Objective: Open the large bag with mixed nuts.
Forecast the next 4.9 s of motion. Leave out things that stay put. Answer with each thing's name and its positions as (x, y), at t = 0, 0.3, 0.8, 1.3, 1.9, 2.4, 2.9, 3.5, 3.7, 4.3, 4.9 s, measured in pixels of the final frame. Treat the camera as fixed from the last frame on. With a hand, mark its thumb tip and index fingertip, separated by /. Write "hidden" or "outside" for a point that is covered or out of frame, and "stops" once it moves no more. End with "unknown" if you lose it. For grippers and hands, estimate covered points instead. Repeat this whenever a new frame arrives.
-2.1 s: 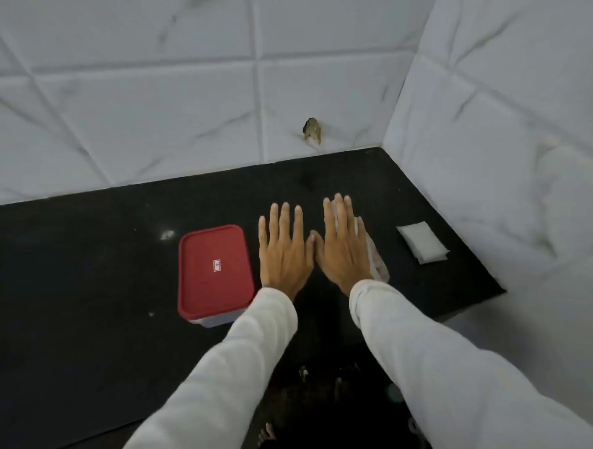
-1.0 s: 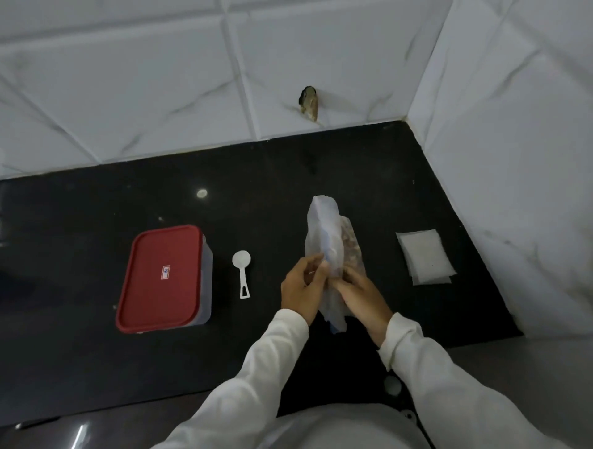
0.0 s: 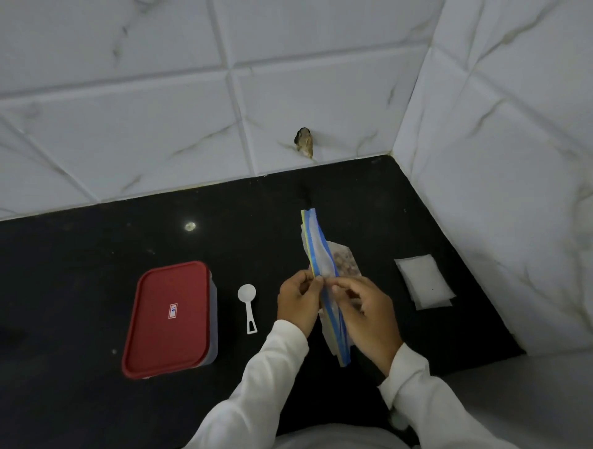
large zip bag of mixed nuts: (330, 282) (329, 277) (332, 273) (333, 272) (330, 277) (330, 274) (328, 282) (337, 288) (342, 289) (341, 286) (350, 287)
left hand: (319, 278)/(328, 278) (308, 271)/(321, 263) (329, 282)/(328, 284) (342, 291)/(335, 300) (299, 285)/(315, 284) (301, 282)/(311, 280) (309, 246)/(296, 232) (304, 255)/(313, 256) (326, 237)/(319, 225) (319, 235)/(323, 243) (315, 245)/(324, 247)
right hand: (333, 288)/(325, 282) (344, 270)/(348, 260) (355, 264)/(355, 252) (337, 288)/(340, 284) (353, 296)/(350, 286) (363, 277)/(357, 262) (338, 263)/(354, 243) (377, 242)/(365, 240) (345, 256)/(353, 225) (354, 233)/(345, 231) (371, 246)/(361, 244)

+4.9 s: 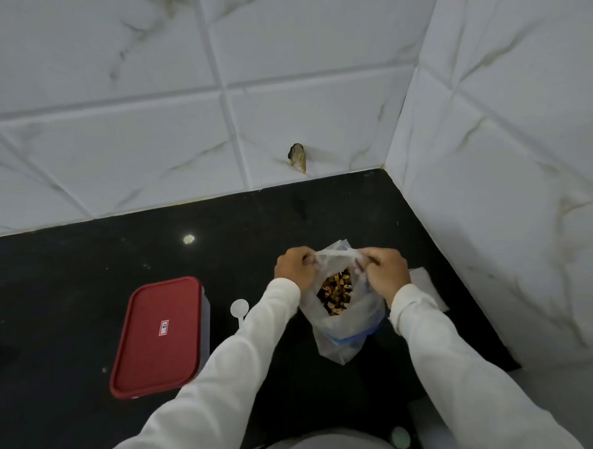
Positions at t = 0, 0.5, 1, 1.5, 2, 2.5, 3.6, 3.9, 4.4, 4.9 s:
large zip bag of mixed nuts: (340, 301) (337, 302) (338, 303) (335, 300) (331, 300) (337, 302) (336, 295) (334, 299) (334, 303) (332, 314)
left hand: (307, 258)/(316, 260) (331, 254)/(324, 253) (324, 260)/(322, 266) (300, 292)/(304, 290) (325, 307)/(301, 315) (323, 341)/(328, 322) (327, 335)/(326, 311) (320, 335)/(319, 317) (307, 285)/(305, 289) (291, 297)/(293, 276)
right hand: (362, 259)/(352, 257) (339, 257)/(342, 249) (349, 249)/(346, 261) (367, 290)/(361, 300) (339, 299)/(363, 304) (358, 335)/(346, 315) (351, 331)/(346, 312) (360, 329)/(358, 316) (351, 297)/(359, 287) (363, 303)/(364, 287)

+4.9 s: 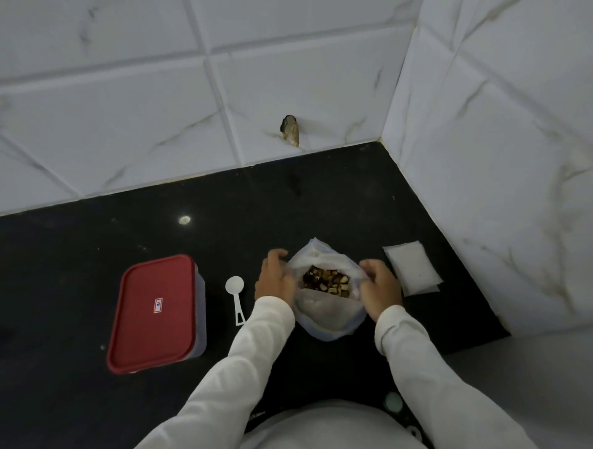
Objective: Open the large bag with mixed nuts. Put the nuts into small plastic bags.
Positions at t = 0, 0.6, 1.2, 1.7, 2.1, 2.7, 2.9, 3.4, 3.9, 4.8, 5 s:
large zip bag of mixed nuts: (327, 289) (329, 281) (326, 288) (328, 273) (326, 275) (324, 277) (323, 274) (326, 274) stops
left hand: (286, 273)/(288, 252) (307, 239)/(312, 240) (312, 270)/(291, 267) (303, 273)/(301, 266) (315, 298)/(304, 310) (317, 320)/(316, 303) (322, 310)/(321, 315) (321, 326)/(327, 308) (312, 278)/(289, 275) (299, 271)/(284, 262) (363, 261)/(364, 257)
right hand: (358, 277)/(359, 262) (333, 242)/(325, 240) (339, 276)/(354, 264) (351, 280)/(340, 277) (330, 285)/(348, 291) (341, 301)/(341, 297) (322, 304)/(332, 313) (338, 314)/(333, 300) (336, 268)/(351, 266) (375, 268)/(374, 263) (420, 269)/(419, 263)

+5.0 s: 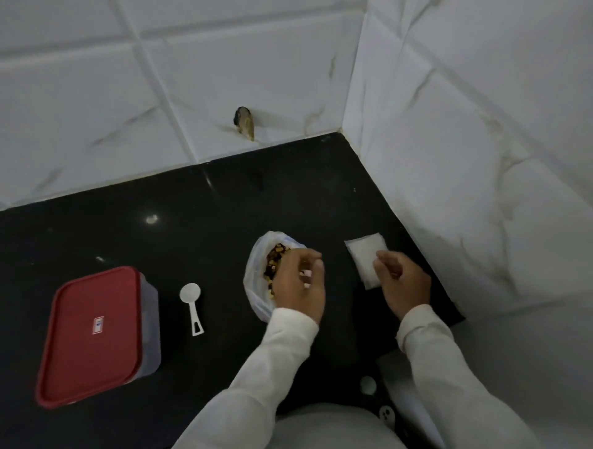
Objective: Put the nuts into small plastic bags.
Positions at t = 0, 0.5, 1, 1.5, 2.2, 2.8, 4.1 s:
small clear plastic bag: (369, 258) (371, 258) (376, 258) (321, 247) (191, 318) (200, 333) (221, 312)
left hand: (318, 261)/(318, 256) (360, 269)/(356, 260) (364, 264)/(362, 255) (292, 234)/(294, 241) (182, 310)/(182, 315) (204, 322)/(206, 320) (219, 303)/(218, 304)
right hand: (377, 263)/(377, 256) (379, 268)/(387, 254) (383, 263)/(392, 249) (330, 258)/(337, 254) (218, 336)/(206, 324) (196, 333)/(198, 316) (224, 303)/(224, 283)

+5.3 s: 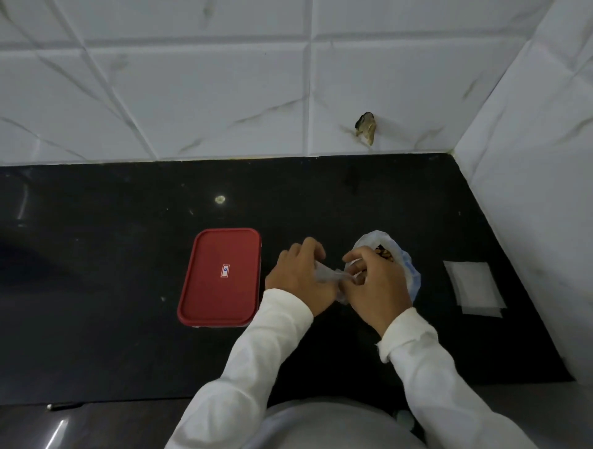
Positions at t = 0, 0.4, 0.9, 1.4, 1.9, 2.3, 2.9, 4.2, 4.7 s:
small clear plastic bag: (334, 279) (328, 278) (298, 283) (285, 271) (310, 270) (344, 273) (349, 279) (342, 273) (337, 272)
white plastic measuring spoon: (289, 270) (289, 270) (289, 270) (337, 266) (392, 262) (397, 273) (389, 275) (376, 266) (365, 265)
left hand: (340, 280)/(327, 255) (305, 250)/(327, 251) (296, 276)/(308, 274) (282, 261)/(299, 262) (309, 258)/(327, 260) (337, 254)/(359, 266) (341, 261)/(362, 272) (333, 257)/(354, 264) (329, 254)/(341, 260)
right hand: (339, 277)/(350, 258) (340, 270)/(343, 257) (334, 271)/(331, 273) (291, 284)/(296, 281) (395, 271)/(393, 271) (401, 295)/(402, 288) (395, 295)/(394, 291) (385, 267)/(379, 263) (369, 272)/(372, 266)

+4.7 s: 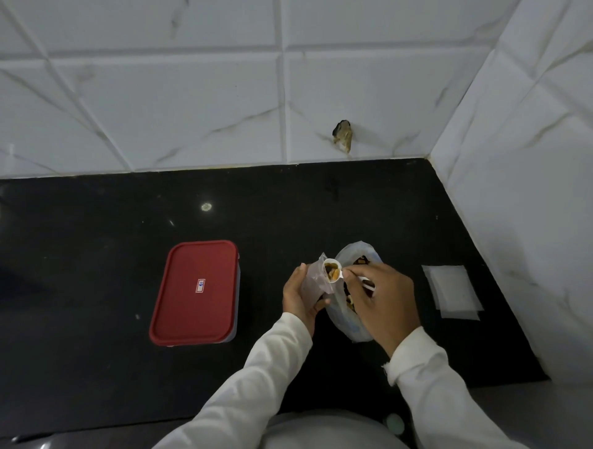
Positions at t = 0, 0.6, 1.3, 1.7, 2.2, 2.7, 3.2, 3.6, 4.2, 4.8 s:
small clear plastic bag: (316, 281) (324, 274) (318, 289) (326, 290) (323, 288) (321, 290) (319, 283) (316, 282) (317, 277) (316, 283)
white plastic measuring spoon: (342, 274) (330, 265) (370, 284) (366, 290) (362, 299) (367, 295) (365, 270) (343, 274) (328, 266) (379, 276)
left hand: (307, 263)/(320, 269) (315, 256)/(337, 263) (311, 274)/(327, 280) (316, 275)/(331, 281) (316, 274)/(334, 282) (313, 274)/(329, 280) (311, 268)/(329, 275) (307, 266)/(328, 270) (311, 262)/(332, 269) (308, 267)/(327, 272)
right hand: (346, 282)/(349, 275) (344, 293)/(339, 276) (373, 322)/(375, 306) (369, 291)/(366, 293) (365, 300)/(359, 300) (370, 295)/(367, 291) (374, 271)/(368, 270) (351, 271)/(343, 269) (354, 282)/(338, 276) (383, 272)/(380, 274)

